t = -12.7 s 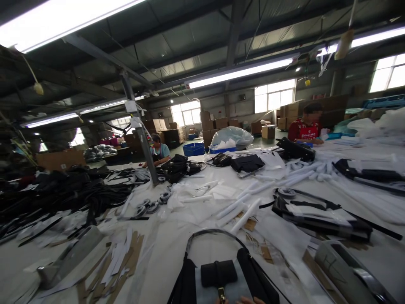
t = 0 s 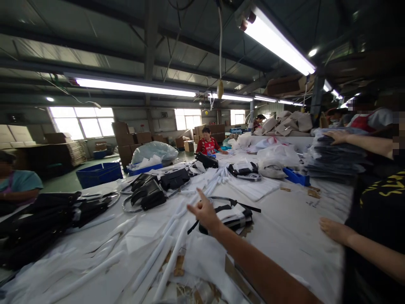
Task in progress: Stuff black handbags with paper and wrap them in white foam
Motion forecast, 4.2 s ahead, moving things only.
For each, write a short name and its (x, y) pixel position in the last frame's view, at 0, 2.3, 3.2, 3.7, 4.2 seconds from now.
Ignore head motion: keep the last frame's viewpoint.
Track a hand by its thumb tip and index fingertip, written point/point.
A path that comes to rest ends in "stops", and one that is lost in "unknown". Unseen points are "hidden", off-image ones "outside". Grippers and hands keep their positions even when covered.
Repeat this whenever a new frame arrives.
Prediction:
right hand: (185, 208)/(195, 190) outside outside unknown

